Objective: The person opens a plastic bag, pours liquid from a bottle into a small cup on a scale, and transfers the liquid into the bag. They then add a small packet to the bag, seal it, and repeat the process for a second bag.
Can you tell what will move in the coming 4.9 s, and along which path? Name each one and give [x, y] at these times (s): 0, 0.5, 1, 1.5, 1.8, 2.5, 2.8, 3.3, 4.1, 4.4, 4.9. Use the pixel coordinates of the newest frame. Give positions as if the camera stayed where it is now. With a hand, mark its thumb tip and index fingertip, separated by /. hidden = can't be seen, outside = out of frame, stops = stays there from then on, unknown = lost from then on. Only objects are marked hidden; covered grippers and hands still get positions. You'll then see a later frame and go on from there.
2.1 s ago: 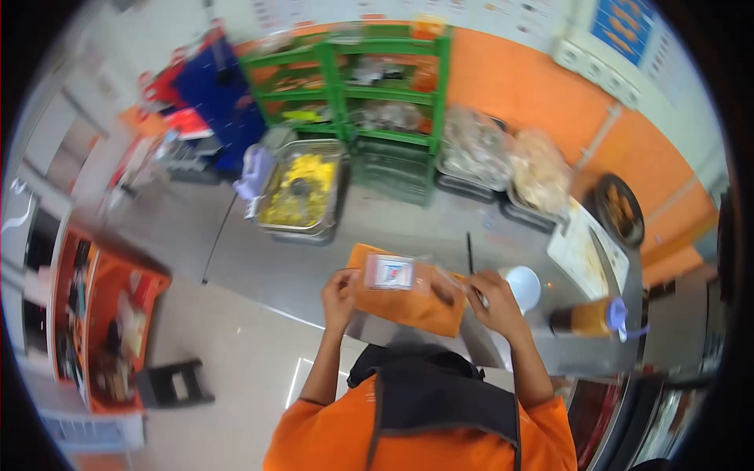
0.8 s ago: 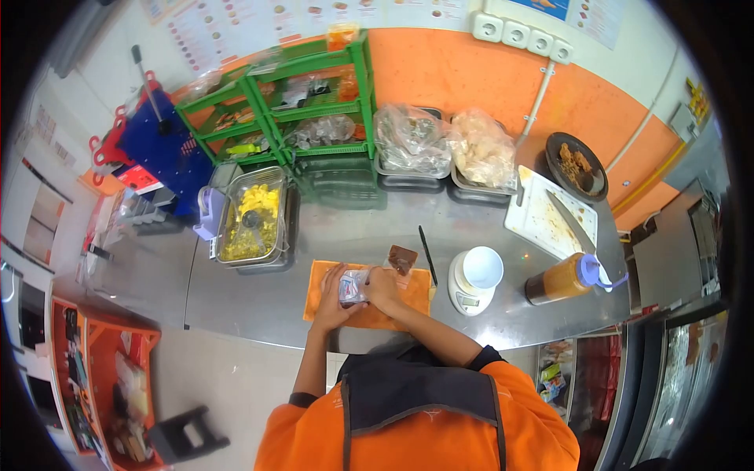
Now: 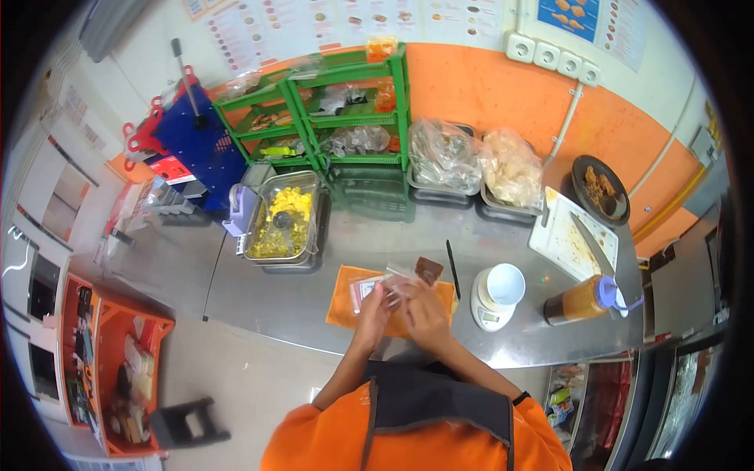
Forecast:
small clear zip bag: [399, 283] [427, 315] [464, 312] [490, 327] [504, 341] [536, 350] [592, 322] [560, 301] [524, 308] [536, 301] [529, 296]
left hand: [388, 289]/[391, 279] [427, 302]/[425, 302] [458, 310]/[461, 309] [475, 333]/[479, 328] [490, 343]/[493, 335] [529, 346]/[534, 346] [574, 309]/[582, 304] [556, 319]/[574, 281] [536, 310]/[544, 273] [549, 315]/[559, 258] [544, 307]/[554, 266]
right hand: [408, 299]/[413, 293] [439, 311]/[437, 306] [462, 321]/[466, 326] [487, 340]/[491, 341] [507, 360]/[516, 360] [543, 361]/[555, 361] [583, 360]/[597, 342] [559, 326]/[569, 313] [541, 320]/[528, 320] [538, 317]/[530, 317] [523, 327]/[524, 309]

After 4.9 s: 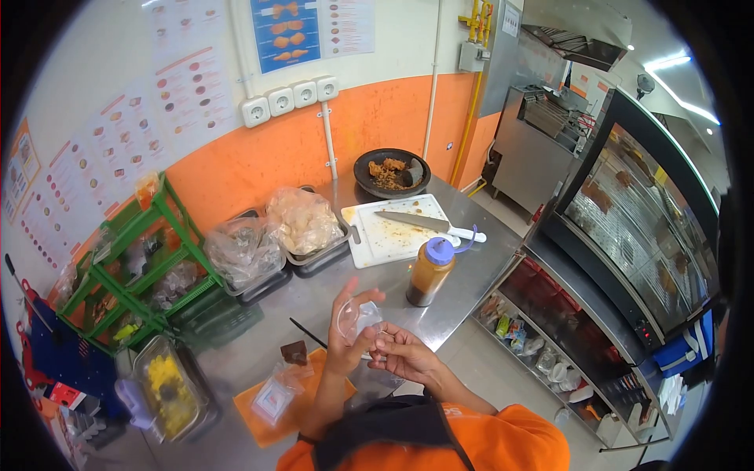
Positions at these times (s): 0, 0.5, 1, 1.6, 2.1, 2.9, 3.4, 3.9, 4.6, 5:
sauce squeeze bottle with purple cap: [430, 271] [430, 271] [426, 271] [442, 299] [443, 278] [433, 295] [436, 279] stops
small clear zip bag: [359, 323] [372, 334] [368, 343] [379, 330] [383, 328] [377, 330] [351, 328] [364, 340] [358, 315] [359, 313]
left hand: [371, 324]/[358, 287] [389, 336]/[378, 311] [391, 351]/[374, 330] [401, 347]/[381, 322] [405, 340]/[390, 320] [394, 328]/[389, 311] [333, 324]/[355, 288] [369, 352]/[383, 293] [289, 378]/[280, 364] [290, 367]/[282, 352]
right hand: [380, 344]/[371, 330] [388, 327]/[381, 323] [411, 289]/[436, 262] [456, 310]/[435, 286] [453, 283]/[423, 282] [443, 311]/[426, 279] [425, 301]/[455, 278] [379, 340]/[378, 326] [372, 308]/[376, 303] [381, 309]/[389, 293]

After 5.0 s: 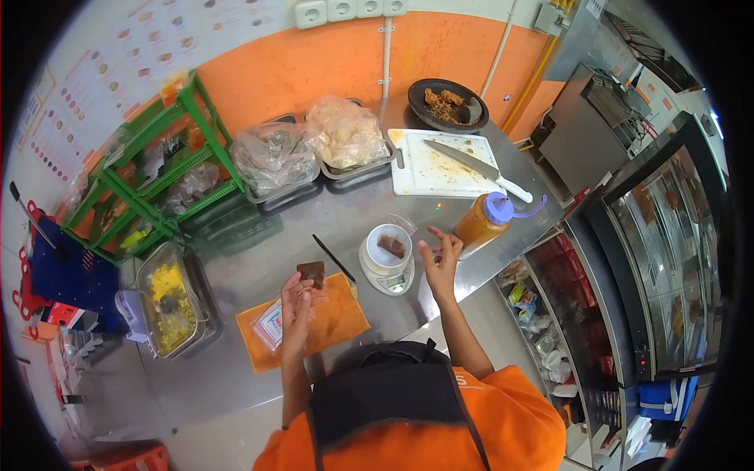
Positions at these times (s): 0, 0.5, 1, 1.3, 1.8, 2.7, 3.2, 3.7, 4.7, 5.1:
small clear zip bag: [392, 244] [392, 244] [394, 245] [385, 251] [396, 280] [405, 292] [399, 292] [360, 295] [302, 282] [298, 246]
left hand: [306, 292]/[300, 274] [300, 294]/[296, 277] [326, 276]/[321, 260] [371, 249]/[369, 239] [384, 264]/[381, 265] [394, 280]/[392, 272] [391, 283]/[390, 276] [354, 292]/[350, 277] [251, 328]/[250, 324] [321, 302]/[313, 290]
right hand: [419, 244]/[430, 229] [427, 243]/[433, 231] [410, 231]/[414, 228] [402, 250]/[404, 244] [418, 267]/[419, 264] [414, 283]/[415, 276] [406, 286]/[409, 280] [393, 294]/[398, 291] [320, 274]/[318, 273] [304, 223]/[302, 221]

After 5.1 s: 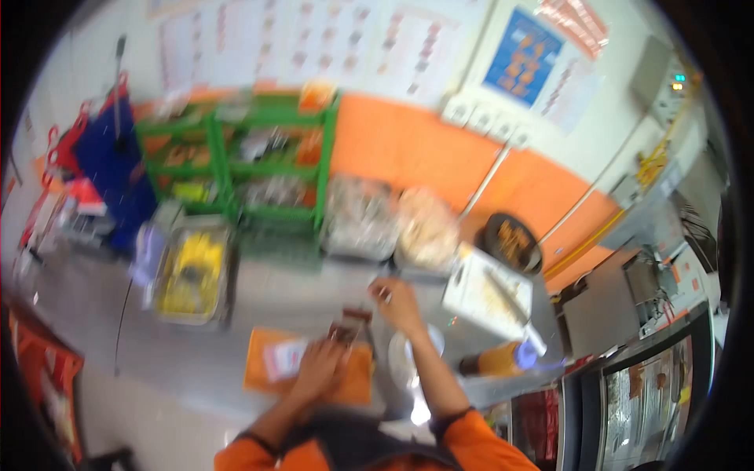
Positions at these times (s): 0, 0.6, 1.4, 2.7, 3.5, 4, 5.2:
labelled pack of small plastic bags: [285, 359] [285, 359] [285, 359] [318, 363] hidden hidden [318, 365]
small zip bag of brown sauce: [342, 334] [352, 322] [404, 280] stops
small clear zip bag: [358, 310] [375, 263] hidden hidden hidden hidden hidden
left hand: [345, 363]/[344, 349] [348, 315]/[351, 312] [414, 268]/[416, 260] [355, 386]/[351, 366] [438, 390]/[435, 372] [404, 378]/[398, 363] [367, 380]/[364, 368]
right hand: [375, 294]/[374, 291] [388, 257]/[387, 258] [430, 277]/[435, 270] [332, 378]/[333, 372] [348, 366]/[350, 359] [342, 369]/[343, 362] [408, 409]/[410, 407]

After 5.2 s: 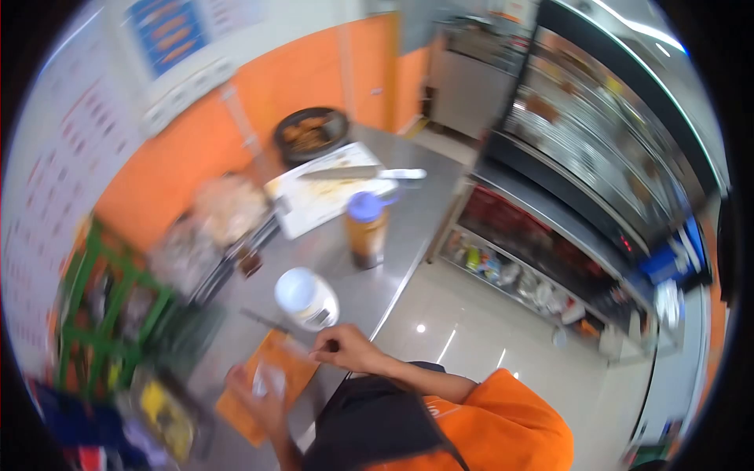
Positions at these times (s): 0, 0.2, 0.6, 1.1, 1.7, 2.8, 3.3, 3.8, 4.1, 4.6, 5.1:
sauce squeeze bottle with purple cap: [366, 228] [366, 228] [366, 228] [366, 228] [366, 228] [365, 230] [350, 253] [348, 234] [343, 231] [354, 249] [359, 243]
small clear zip bag: [299, 350] [299, 352] [283, 356] [257, 364] [255, 348] [293, 328] [297, 316] [310, 304] [307, 305] [308, 306] [276, 318]
left hand: [261, 369]/[248, 365] [291, 369]/[288, 363] [274, 371]/[280, 364] [256, 372]/[254, 377] [234, 364]/[226, 364] [303, 334]/[283, 306] [315, 321]/[293, 292] [324, 313]/[298, 279] [320, 313]/[298, 278] [313, 308]/[301, 277] [255, 318]/[264, 274]
right hand: [314, 356]/[317, 352] [297, 374]/[305, 370] [282, 375]/[292, 372] [262, 371]/[265, 366] [266, 327]/[268, 332] [353, 245]/[384, 217] [363, 263]/[337, 239] [367, 232]/[322, 240] [363, 230]/[318, 239] [372, 261]/[339, 235] [343, 267]/[368, 226]

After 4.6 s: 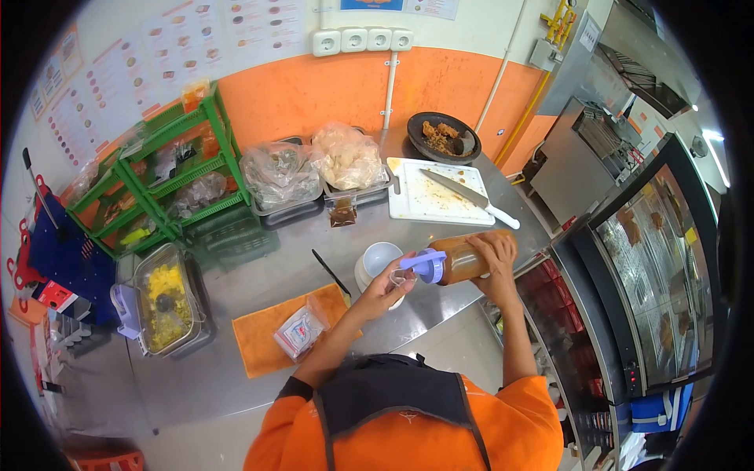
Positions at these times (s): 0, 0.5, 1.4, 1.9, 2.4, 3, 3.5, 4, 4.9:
small clear zip bag: [398, 281] [374, 276] [390, 269] [384, 256] [385, 257] [385, 257] [385, 257] [382, 275] [378, 289]
left hand: [411, 285]/[412, 254] [369, 266]/[390, 234] [313, 279]/[332, 244] [309, 305]/[320, 275] [296, 303]/[302, 276] [305, 298]/[311, 273] [330, 286]/[332, 267] [365, 266]/[360, 254] [367, 284]/[366, 277]
right hand: [474, 274]/[468, 240] [441, 266]/[476, 245] [408, 265]/[408, 257] [402, 254]/[403, 243] [417, 276]/[420, 262] [411, 267]/[416, 260] [402, 250]/[408, 248] [395, 261]/[399, 258] [384, 283]/[388, 279]

